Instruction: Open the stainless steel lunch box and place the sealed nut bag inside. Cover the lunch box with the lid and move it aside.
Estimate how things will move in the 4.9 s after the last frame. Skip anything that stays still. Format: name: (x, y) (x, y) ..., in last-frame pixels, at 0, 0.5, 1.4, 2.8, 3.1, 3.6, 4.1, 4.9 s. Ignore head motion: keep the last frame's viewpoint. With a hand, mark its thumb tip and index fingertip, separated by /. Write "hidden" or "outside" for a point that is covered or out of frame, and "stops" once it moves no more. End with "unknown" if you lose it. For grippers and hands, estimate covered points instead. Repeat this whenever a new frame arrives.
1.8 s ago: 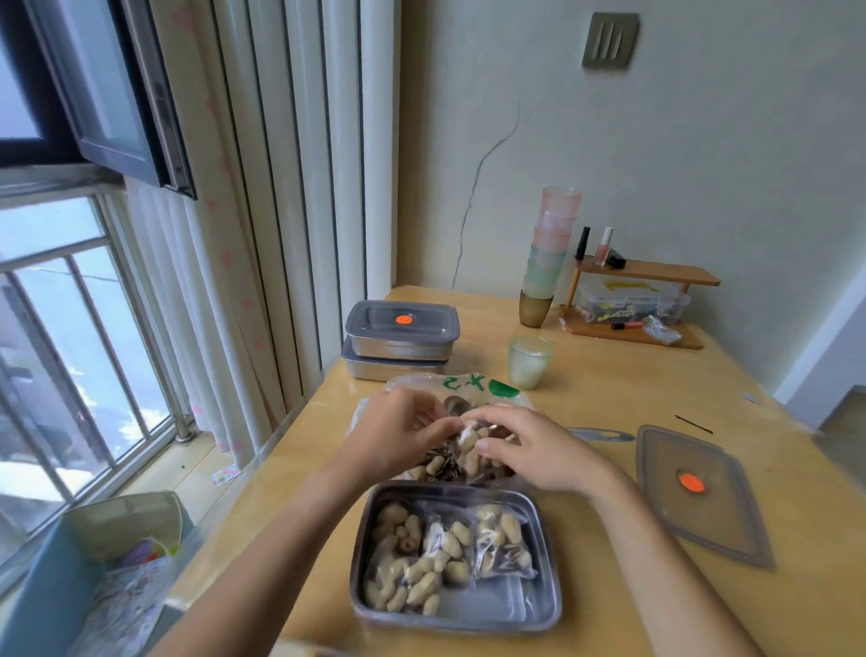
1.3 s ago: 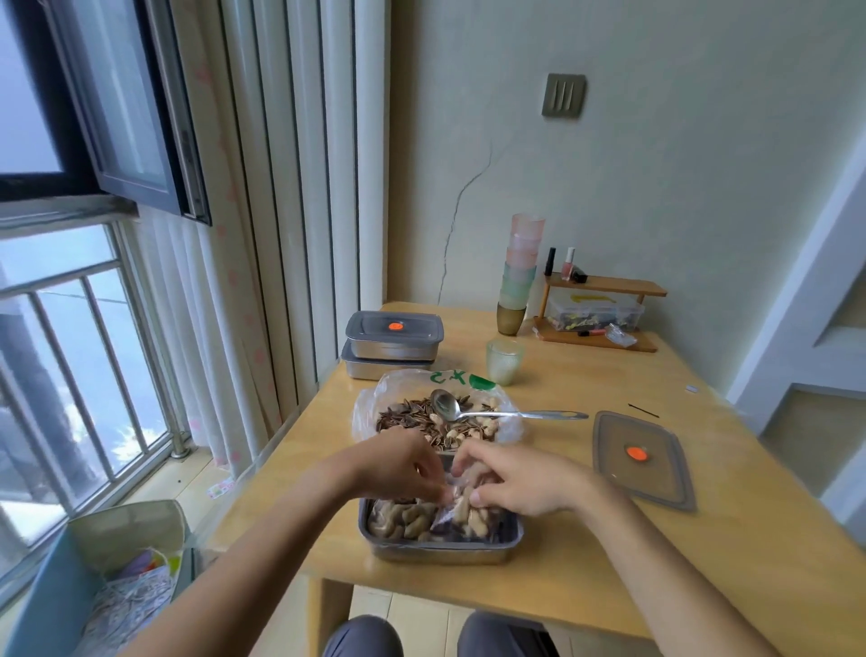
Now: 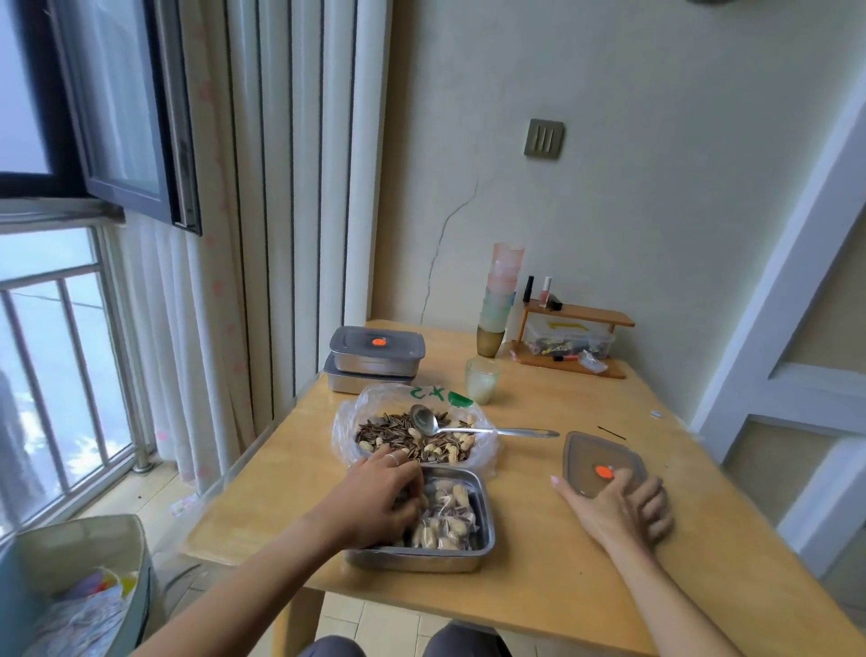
stainless steel lunch box: (424, 523) (424, 523) (424, 523) (424, 523) (424, 523) (422, 538) (529, 395) (559, 419)
gray lid with orange valve: (605, 471) (614, 428) (420, 506) (418, 512) (420, 513) (419, 515) (529, 377) (560, 406)
left hand: (422, 499)/(417, 495) (411, 463)/(410, 472) (380, 467)/(385, 456) (419, 469)/(388, 460) (416, 471)/(391, 459) (414, 471)/(398, 450) (408, 349)/(405, 351) (375, 364)/(382, 349)
right hand: (552, 477)/(616, 479) (570, 454)/(635, 427) (432, 467)/(435, 463) (430, 480)/(451, 488) (431, 465)/(446, 460) (458, 460)/(468, 473) (584, 351)/(573, 363) (606, 417)/(616, 432)

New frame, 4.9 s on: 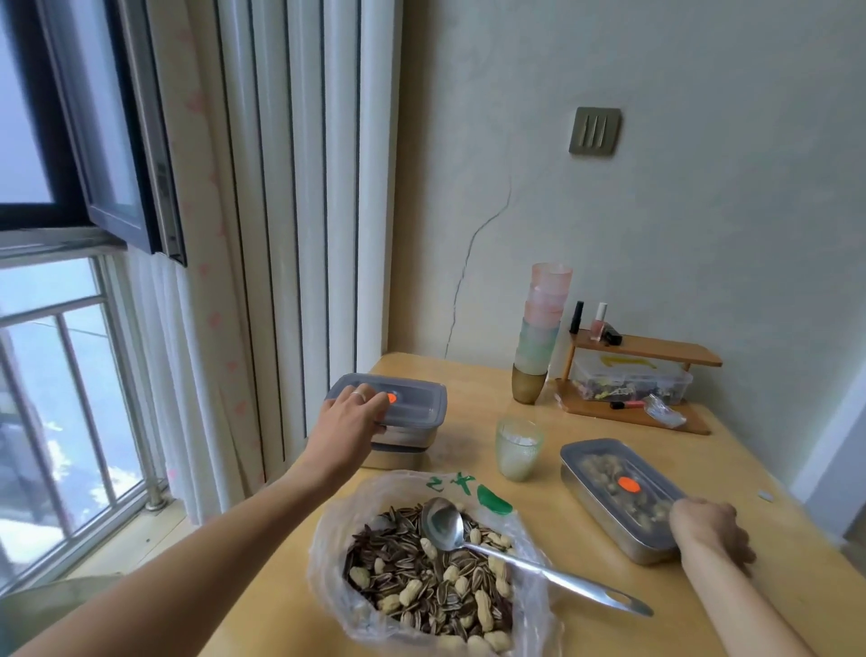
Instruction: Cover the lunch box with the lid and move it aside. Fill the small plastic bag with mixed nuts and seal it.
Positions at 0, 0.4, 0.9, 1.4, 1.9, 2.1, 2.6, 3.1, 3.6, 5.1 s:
stainless steel lunch box: (387, 417) (381, 439) outside outside outside stops
gray lid with orange valve: (388, 400) (381, 421) (375, 650) outside outside outside outside outside outside (647, 446)
left hand: (376, 431)/(384, 413) (366, 458)/(377, 434) outside outside (420, 642)/(407, 617) (457, 616)/(427, 621) (450, 626)/(446, 593) (461, 623)/(451, 622) (435, 573)/(416, 616) (417, 560)/(414, 612)
right hand: (699, 512)/(714, 532) (629, 437)/(618, 422) (460, 583)/(476, 638) (512, 637)/(510, 631) (535, 556)/(532, 587) (552, 488)/(548, 512) (512, 437)/(527, 450) (486, 468)/(490, 489) (472, 590)/(480, 630) (659, 479)/(660, 469)

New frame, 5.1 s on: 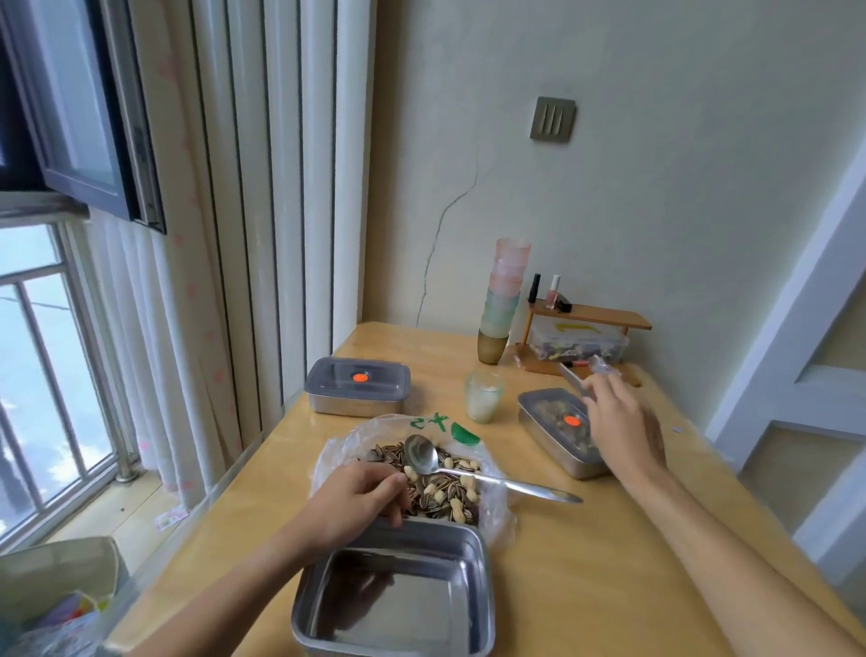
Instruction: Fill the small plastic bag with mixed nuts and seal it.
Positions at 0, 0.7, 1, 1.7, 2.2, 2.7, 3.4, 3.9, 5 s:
gray lid with orange valve: (587, 389) (573, 420) stops
small clear zip bag: hidden hidden hidden (477, 377) (481, 362) (415, 417) (422, 432) (412, 433) (415, 433)
left hand: (407, 469)/(405, 507) (397, 445)/(399, 455) (383, 452)/(389, 463) (377, 446)/(382, 460) (359, 430)/(367, 442) (415, 405)/(419, 422) (416, 441)/(407, 441) (397, 424)/(383, 407) (417, 430)/(421, 441)
right hand: (594, 409)/(594, 401) (497, 379)/(480, 384) (474, 390)/(483, 396) (493, 368)/(484, 375) (497, 363)/(486, 363) (432, 426)/(421, 428) (437, 423)/(441, 430) (435, 432)/(432, 440) (414, 443)/(421, 452)

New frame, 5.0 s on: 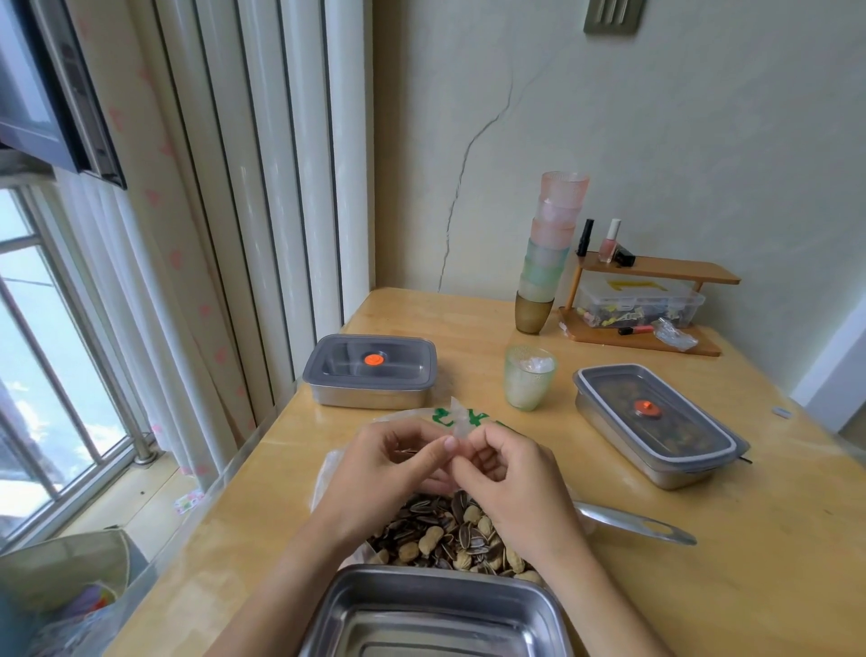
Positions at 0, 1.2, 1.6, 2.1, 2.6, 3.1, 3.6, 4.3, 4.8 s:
small clear zip bag: (449, 444) (444, 457) (440, 457) (428, 465) (431, 466) (433, 471) (376, 460) (348, 465) (360, 454)
long metal spoon: (579, 508) (579, 508) (579, 508) (579, 508) (579, 508) (579, 508) (572, 535) (597, 526) (598, 515)
left hand: (452, 440)/(458, 455) (462, 486)/(459, 421) (454, 478)/(455, 423) (448, 481)/(450, 443) (453, 481)/(455, 457) (467, 486)/(453, 461) (405, 476)/(390, 447) (369, 478)/(345, 471) (380, 462)/(367, 469)
right hand: (448, 457)/(459, 472) (474, 439)/(479, 439) (458, 437)/(445, 452) (452, 461)/(430, 453) (466, 457)/(423, 449) (452, 460)/(431, 473) (617, 512)/(649, 527) (583, 366)/(575, 407) (559, 370)/(559, 410)

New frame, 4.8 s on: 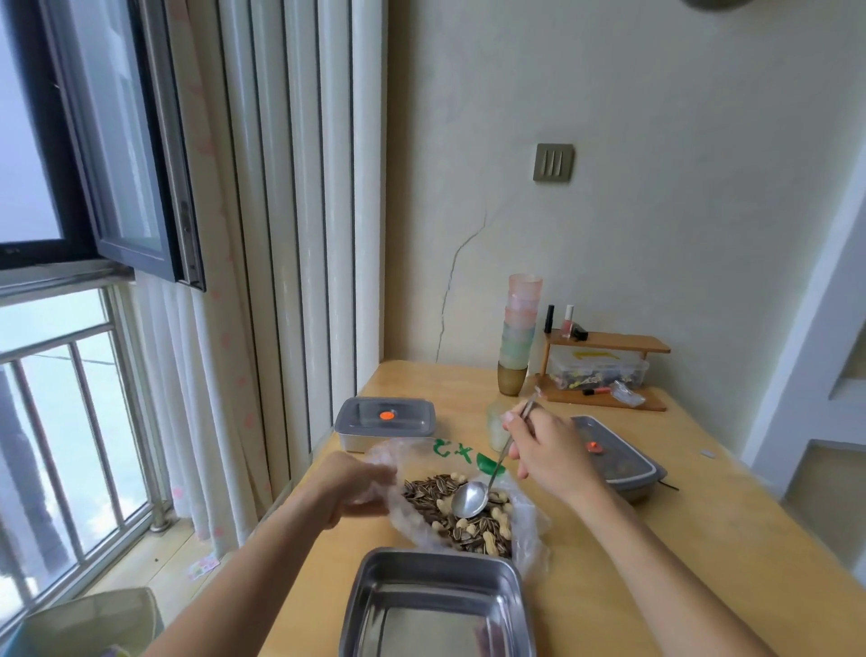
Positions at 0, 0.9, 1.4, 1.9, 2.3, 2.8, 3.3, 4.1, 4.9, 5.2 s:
small clear zip bag: (383, 474) (427, 462) (423, 483) (435, 479) (439, 468) (433, 467) (434, 468) (435, 462) (425, 474) (408, 461)
long metal spoon: (502, 455) (506, 453) (529, 456) (521, 439) (504, 421) (487, 416) (478, 418) (454, 421) (495, 408) (516, 443)
left hand: (397, 479)/(388, 486) (451, 487)/(430, 454) (432, 494)/(419, 476) (453, 504)/(433, 470) (462, 479)/(431, 479) (462, 471)/(436, 471) (462, 476)/(438, 469) (461, 475)/(446, 466) (443, 486)/(433, 472) (421, 459)/(403, 443)
right hand: (510, 409)/(512, 436) (527, 408)/(515, 428) (567, 427)/(549, 440) (558, 406)/(539, 421) (531, 382)/(518, 401) (500, 386)/(495, 401) (487, 392)/(485, 405) (455, 407)/(455, 408) (521, 369)/(514, 389) (558, 397)/(544, 430)

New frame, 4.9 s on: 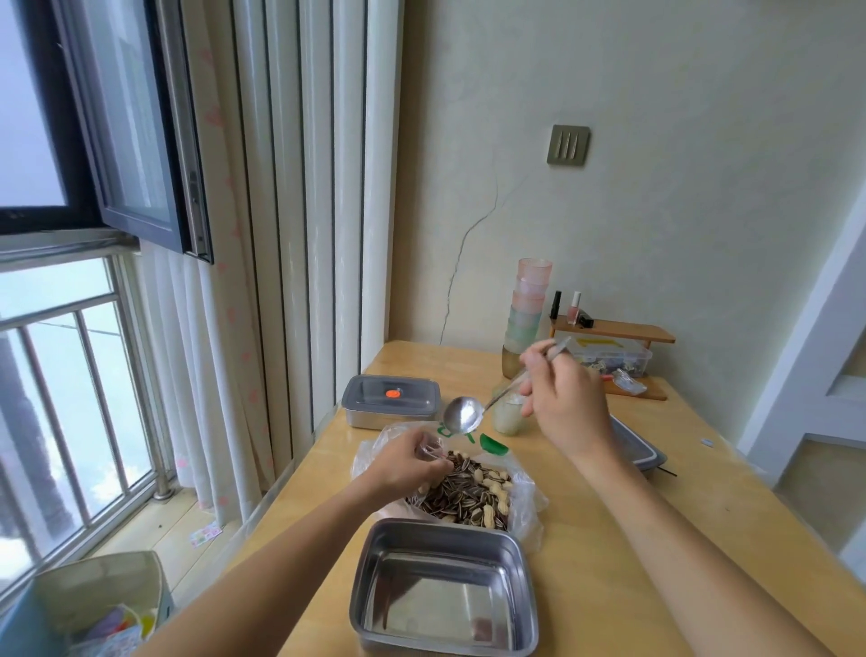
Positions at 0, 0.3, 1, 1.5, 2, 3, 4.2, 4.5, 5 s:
small clear zip bag: (432, 451) (415, 437) (408, 438) (414, 450) (428, 453) (433, 448) (414, 451) (419, 453) (432, 459)
long metal spoon: (506, 387) (523, 423) (493, 457) (497, 446) (526, 415) (476, 407) (506, 446) (510, 444) (522, 420)
left hand: (449, 463)/(439, 450) (428, 436)/(410, 420) (425, 445)/(398, 424) (427, 460)/(407, 443) (445, 469)/(422, 431) (455, 458)/(434, 432) (430, 458)/(413, 439) (433, 461)/(413, 440) (448, 476)/(429, 440)
right hand: (534, 351)/(524, 371) (567, 380)/(551, 411) (533, 410)/(520, 438) (524, 411)/(515, 428) (566, 378)/(549, 391) (490, 391)/(483, 396) (543, 410)/(532, 429) (543, 412)/(530, 431) (560, 382)/(541, 398)

